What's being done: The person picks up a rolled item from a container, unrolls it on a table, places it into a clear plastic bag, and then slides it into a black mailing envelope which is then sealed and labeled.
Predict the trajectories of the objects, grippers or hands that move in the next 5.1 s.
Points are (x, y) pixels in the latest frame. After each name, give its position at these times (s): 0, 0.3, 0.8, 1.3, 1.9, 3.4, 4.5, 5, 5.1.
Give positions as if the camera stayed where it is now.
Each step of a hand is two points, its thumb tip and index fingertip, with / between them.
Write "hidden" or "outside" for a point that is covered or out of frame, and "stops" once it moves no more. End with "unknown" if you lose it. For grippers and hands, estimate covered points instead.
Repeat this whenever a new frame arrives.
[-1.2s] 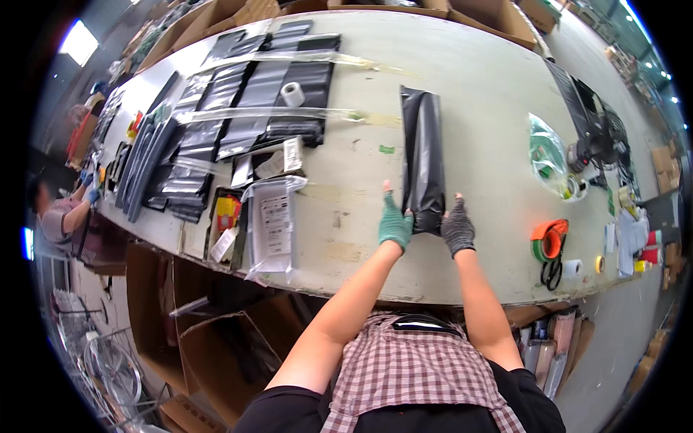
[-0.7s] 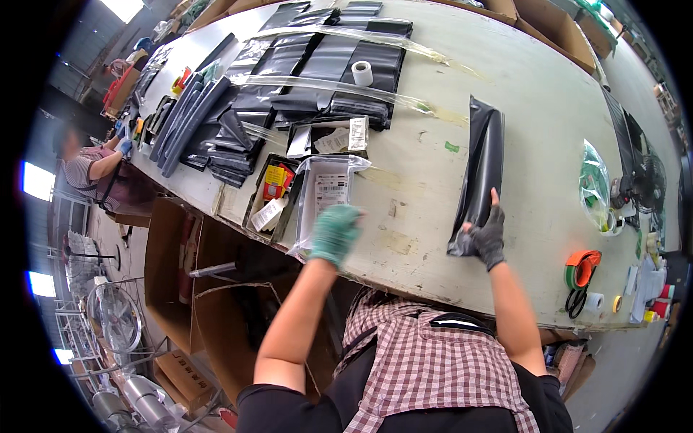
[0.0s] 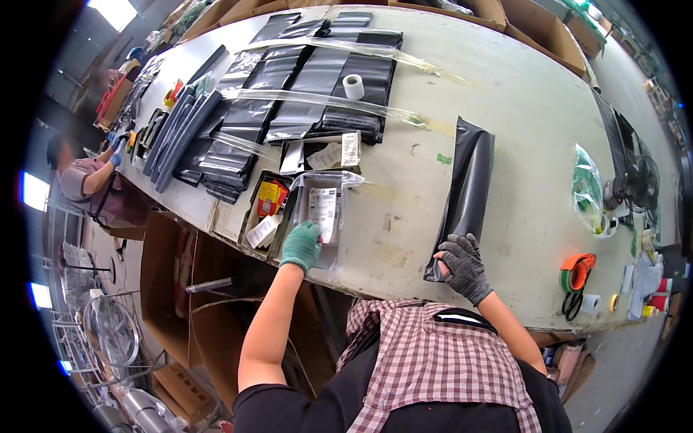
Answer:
black mailing envelope: (467, 197) (467, 198) (472, 195) (472, 195) (472, 195) (472, 195) (441, 223) (425, 262) (434, 264)
white shipping label: (322, 212) (324, 215) (317, 204) (344, 204) (453, 207) (490, 189) (444, 229) (426, 271) (435, 271)
orange tape dispenser: (576, 271) (576, 271) (576, 271) (576, 271) (576, 271) (576, 271) (576, 271) (514, 285) (506, 286)
left hand: (318, 238)/(318, 236) (309, 225)/(309, 216) (298, 207)/(295, 205) (331, 230)/(331, 221) (423, 254)/(422, 252) (299, 345)/(298, 347) (439, 245)/(430, 209) (420, 296)/(406, 257) (431, 299)/(411, 255)
right hand: (444, 263)/(440, 257) (443, 265)/(440, 259) (321, 257)/(321, 234) (351, 222)/(335, 227) (457, 226)/(447, 226) (504, 212)/(502, 206) (543, 265)/(547, 265) (491, 300)/(506, 300) (486, 305)/(502, 301)

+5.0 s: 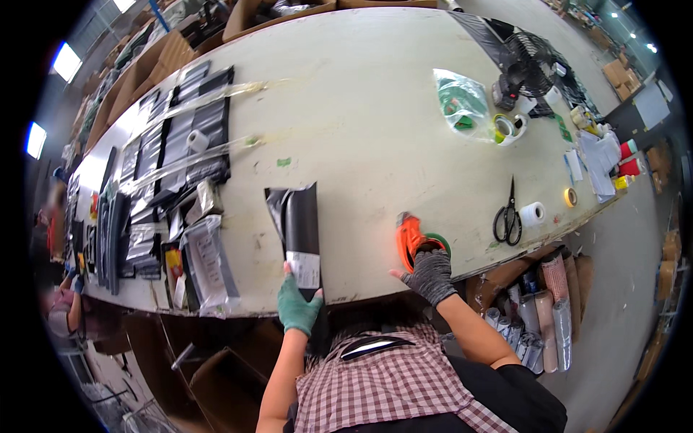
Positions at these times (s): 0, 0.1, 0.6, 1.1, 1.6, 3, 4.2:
black mailing envelope: (302, 262) (305, 261) (302, 271) (308, 255) (267, 262) (259, 344) hidden
white shipping label: (304, 270) (306, 267) (304, 268) (310, 255) hidden (263, 355) hidden
orange tape dispenser: (417, 242) (401, 248) (354, 347) (351, 337) (270, 347) (432, 213) (446, 182)
left hand: (321, 294)/(283, 265) (326, 293)/(281, 262) (295, 327)/(299, 325) (315, 323)/(305, 318) (293, 337)/(263, 330) (301, 409)/(259, 381) (350, 341)/(351, 338)
right hand: (402, 267)/(421, 259) (394, 275)/(413, 263) (386, 360)/(381, 342) (358, 341)/(375, 330) (275, 346)/(292, 337) (434, 228)/(444, 210) (445, 261)/(449, 245)

